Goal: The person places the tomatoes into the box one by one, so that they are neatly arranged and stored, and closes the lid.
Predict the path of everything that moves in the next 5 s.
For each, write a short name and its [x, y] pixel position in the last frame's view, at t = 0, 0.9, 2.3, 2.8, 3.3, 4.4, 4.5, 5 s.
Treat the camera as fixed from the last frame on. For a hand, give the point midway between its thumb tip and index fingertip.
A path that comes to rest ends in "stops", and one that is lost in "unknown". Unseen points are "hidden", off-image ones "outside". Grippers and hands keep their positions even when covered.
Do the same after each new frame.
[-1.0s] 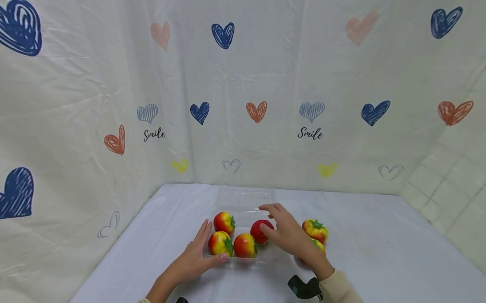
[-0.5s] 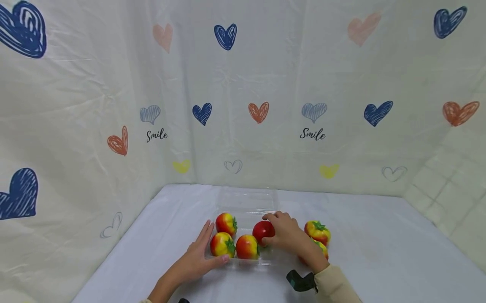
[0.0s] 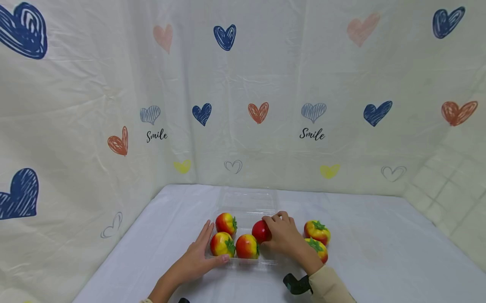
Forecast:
red and yellow tomato: [262, 231] [264, 214] [267, 203] [262, 202] [254, 213] [248, 224] stops
right hand: [270, 235] [268, 212] [273, 193] [265, 199] [255, 210] [250, 221] stops

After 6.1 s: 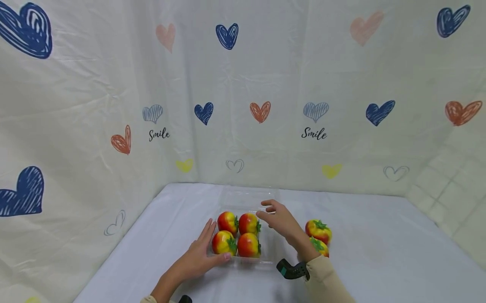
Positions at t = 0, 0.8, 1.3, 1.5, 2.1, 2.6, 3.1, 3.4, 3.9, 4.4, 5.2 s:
red and yellow tomato: [318, 231] [318, 231] [318, 231] [318, 231] [317, 231] [317, 230] [319, 225] [315, 215] [293, 207] [275, 210] [271, 222]
right hand: [266, 211] [301, 202] [316, 210] [321, 212] [319, 222] [317, 228] [321, 221] [317, 211] [298, 204] [281, 207] [276, 220]

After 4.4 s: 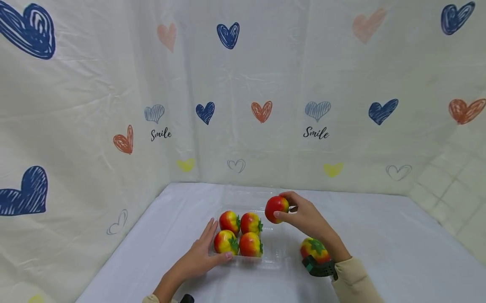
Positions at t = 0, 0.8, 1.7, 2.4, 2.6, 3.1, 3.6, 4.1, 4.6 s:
red and yellow tomato: [277, 210] [273, 222] [269, 225] stops
red and yellow tomato: [314, 251] [314, 251] [314, 251] [314, 251] [314, 251] [314, 251] [315, 252] [311, 250] [307, 232]
right hand: [283, 207] [278, 220] [274, 225] [276, 216] [279, 213] [295, 221] [301, 241] [309, 253] [305, 232]

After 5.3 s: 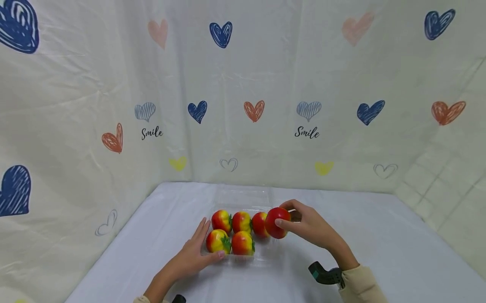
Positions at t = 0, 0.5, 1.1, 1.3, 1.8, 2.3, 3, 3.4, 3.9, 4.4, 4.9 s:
red and yellow tomato: [278, 222] [266, 232] [265, 241] [265, 241] stops
clear plastic box's hinged lid: [244, 197] [244, 197] [244, 197] [244, 197] [244, 197] [244, 197] [243, 197] [243, 187] [244, 178] [244, 189] [242, 210]
left hand: [224, 237] [224, 236] [224, 236] [224, 236] [224, 236] [212, 215] [215, 209] [215, 207] [216, 205] [216, 209] [213, 209]
right hand: [284, 218] [269, 228] [267, 238] [268, 241] [268, 238] [280, 211] [280, 212] [281, 211] [283, 208] [283, 211] [286, 208]

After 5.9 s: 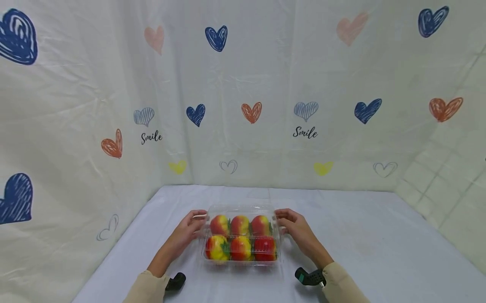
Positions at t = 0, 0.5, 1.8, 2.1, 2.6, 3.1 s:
clear plastic box's hinged lid: [241, 226] [240, 229] [241, 231] [241, 231] [240, 234] [240, 235]
left hand: [211, 217] [207, 234] [208, 249] stops
right hand: [282, 217] [282, 218] [285, 235] [285, 247] [285, 251] [285, 253]

